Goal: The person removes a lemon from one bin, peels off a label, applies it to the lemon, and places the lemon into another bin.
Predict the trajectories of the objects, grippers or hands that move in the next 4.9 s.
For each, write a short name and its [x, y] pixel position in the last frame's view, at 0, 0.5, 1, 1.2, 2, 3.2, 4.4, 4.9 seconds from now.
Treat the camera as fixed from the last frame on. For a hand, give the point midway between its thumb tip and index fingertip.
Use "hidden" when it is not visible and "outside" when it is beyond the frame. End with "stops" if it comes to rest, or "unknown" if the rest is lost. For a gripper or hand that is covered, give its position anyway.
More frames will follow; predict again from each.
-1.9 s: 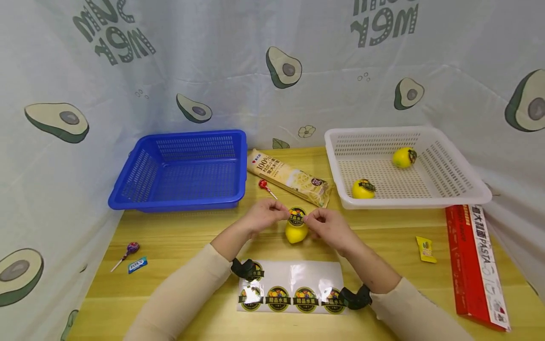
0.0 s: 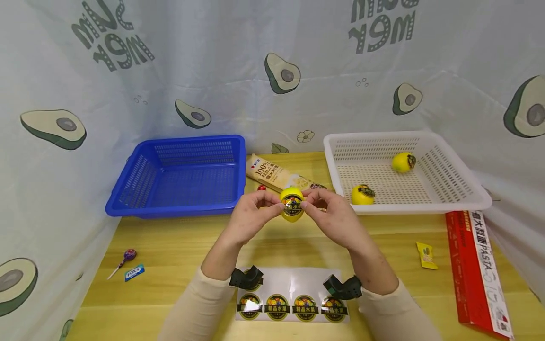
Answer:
yellow lemon: [292, 204] [290, 205] [288, 205] [293, 206] [298, 213] [268, 215] [278, 210] [279, 211]
round black and gold fruit sticker: [292, 206] [290, 207] [289, 208] [293, 211] [298, 216] [261, 221] [275, 220] [277, 217]
left hand: [294, 208] [292, 208] [297, 202] [302, 205] [302, 209] [276, 192] [293, 207] [287, 199]
right hand: [315, 208] [312, 208] [311, 207] [306, 201] [313, 199] [278, 219] [290, 212] [291, 210]

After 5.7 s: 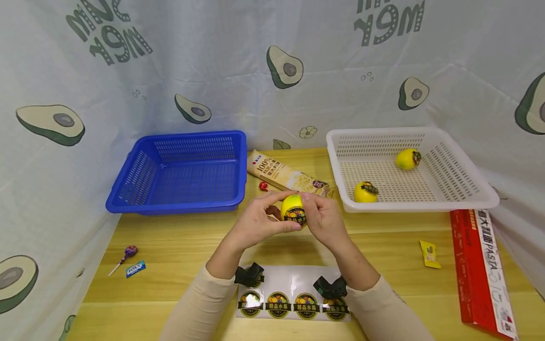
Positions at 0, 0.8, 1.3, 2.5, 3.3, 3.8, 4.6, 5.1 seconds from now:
round black and gold fruit sticker: [295, 217] [294, 217] [296, 215] [300, 216] [301, 201] [302, 203] [302, 204] [298, 208]
left hand: [309, 213] [310, 212] [312, 212] [309, 212] [302, 204] [304, 197] stops
right hand: [306, 202] [307, 202] [308, 201] [309, 200] [304, 197] [311, 197] [310, 192] [313, 191]

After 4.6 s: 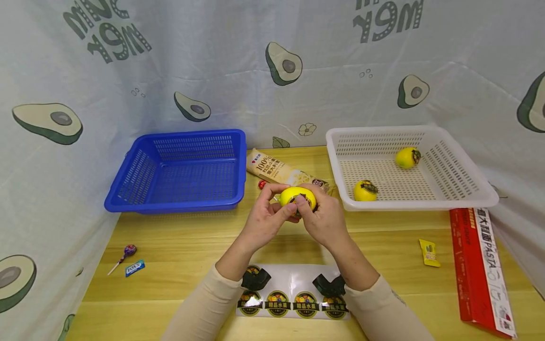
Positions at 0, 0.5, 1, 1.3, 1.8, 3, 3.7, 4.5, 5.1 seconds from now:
yellow lemon: [298, 200] [292, 200] [286, 203] [284, 205] [290, 201] [283, 213] [293, 216] [293, 213] [292, 211]
round black and gold fruit sticker: [301, 203] [297, 207] [290, 211] [288, 212] [294, 204] [285, 215] [292, 216] stops
left hand: [303, 197] [302, 197] [304, 197] [299, 194] [300, 190] [298, 212] [306, 215] [302, 219] [302, 217]
right hand: [309, 191] [312, 190] [305, 195] [304, 196] [308, 197] [304, 209] [309, 216] [298, 210] [311, 203]

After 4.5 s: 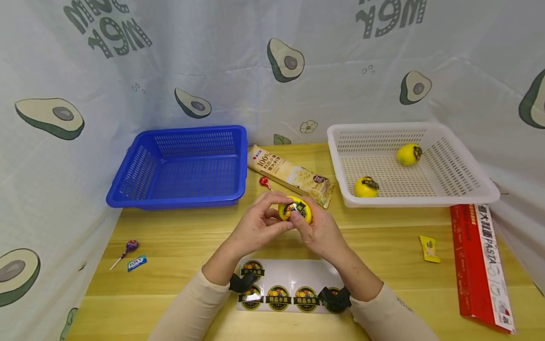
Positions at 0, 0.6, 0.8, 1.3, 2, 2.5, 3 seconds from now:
yellow lemon: [295, 210] [293, 208] [292, 207] [287, 213] [304, 202] [355, 168] [355, 170]
round black and gold fruit sticker: [295, 211] [294, 211] [292, 209] [285, 211] [303, 199] [355, 165] [356, 166]
left hand: [303, 216] [303, 214] [304, 212] [301, 214] [318, 201] [368, 168] [369, 169]
right hand: [300, 207] [312, 200] [310, 199] [394, 193] [422, 191] stops

